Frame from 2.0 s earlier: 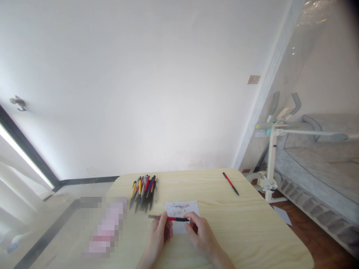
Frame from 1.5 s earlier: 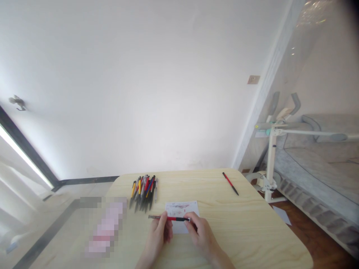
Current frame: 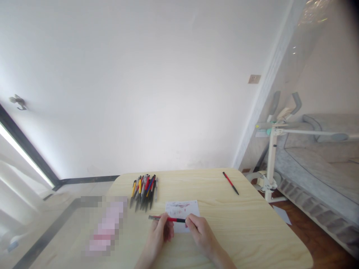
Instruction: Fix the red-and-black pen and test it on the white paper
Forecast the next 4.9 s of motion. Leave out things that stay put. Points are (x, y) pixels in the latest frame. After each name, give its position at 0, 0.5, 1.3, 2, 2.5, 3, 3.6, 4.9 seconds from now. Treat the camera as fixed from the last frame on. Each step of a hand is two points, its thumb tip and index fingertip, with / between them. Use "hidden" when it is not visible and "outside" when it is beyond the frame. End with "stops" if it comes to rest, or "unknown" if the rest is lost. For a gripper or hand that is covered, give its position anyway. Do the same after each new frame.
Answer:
red-and-black pen: (171, 219) (170, 218) (172, 217) (171, 217) (172, 217) (172, 218) (172, 219) (177, 212)
left hand: (166, 213)/(172, 229) (166, 212)/(172, 228) (167, 211)/(168, 235) (167, 212)/(168, 233) (167, 212)/(168, 233) (167, 212)/(168, 230) (167, 214)/(168, 226) (161, 209)/(156, 208)
right hand: (187, 219)/(187, 231) (185, 223)/(183, 222) (186, 220)/(184, 225) (186, 221)/(185, 225) (187, 220)/(183, 218) (186, 221)/(187, 230) (188, 218)/(192, 231) (188, 218)/(186, 217)

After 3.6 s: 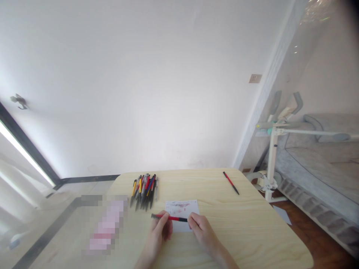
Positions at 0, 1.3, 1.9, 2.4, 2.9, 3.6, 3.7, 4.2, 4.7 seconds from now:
red-and-black pen: (173, 218) (177, 211) (179, 213) stops
left hand: (168, 213)/(169, 225) (161, 208)/(157, 207) (163, 210)/(158, 205) (163, 210)/(158, 206) (163, 210)/(158, 207) (162, 210)/(159, 209) stops
right hand: (188, 218)/(193, 230) (188, 217)/(187, 216) (188, 219)/(185, 220) (188, 220)/(186, 222) (187, 220)/(186, 223) (187, 220)/(186, 227) stops

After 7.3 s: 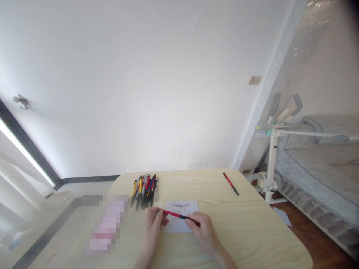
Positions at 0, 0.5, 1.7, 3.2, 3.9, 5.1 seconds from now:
red-and-black pen: (179, 215) (179, 216) (179, 216) (178, 217) (179, 214) (201, 213)
left hand: (162, 211)/(158, 211) (162, 210)/(158, 211) (162, 210)/(158, 211) (162, 210)/(159, 206) (164, 204)/(161, 198) (176, 219)/(180, 215)
right hand: (186, 220)/(186, 226) (186, 221)/(186, 227) (186, 220)/(186, 228) (187, 222)/(187, 230) (188, 222)/(185, 226) (191, 220)/(191, 220)

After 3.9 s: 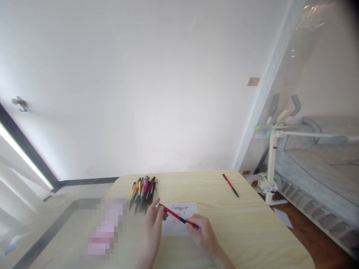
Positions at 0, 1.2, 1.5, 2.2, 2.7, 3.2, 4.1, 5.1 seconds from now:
red-and-black pen: (178, 217) (200, 216) (206, 230) (208, 214) (199, 202) (197, 206) stops
left hand: (163, 207)/(160, 200) (175, 222)/(179, 218) (173, 227)/(178, 219) (172, 227)/(174, 216) stops
right hand: (187, 225)/(184, 230) (190, 223)/(191, 223) (192, 221)/(195, 224) (192, 207)/(197, 211) (187, 199)/(192, 204) (186, 204)/(191, 209) stops

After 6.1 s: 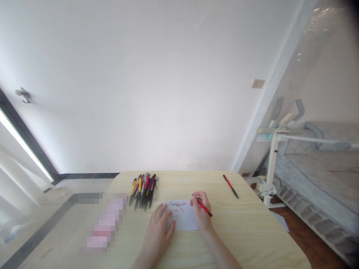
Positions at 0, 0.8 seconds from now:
red-and-black pen: (202, 205) (194, 214)
left hand: (172, 222)/(173, 215) (192, 230)/(191, 238)
right hand: (195, 196)/(195, 196) (189, 205)/(193, 212)

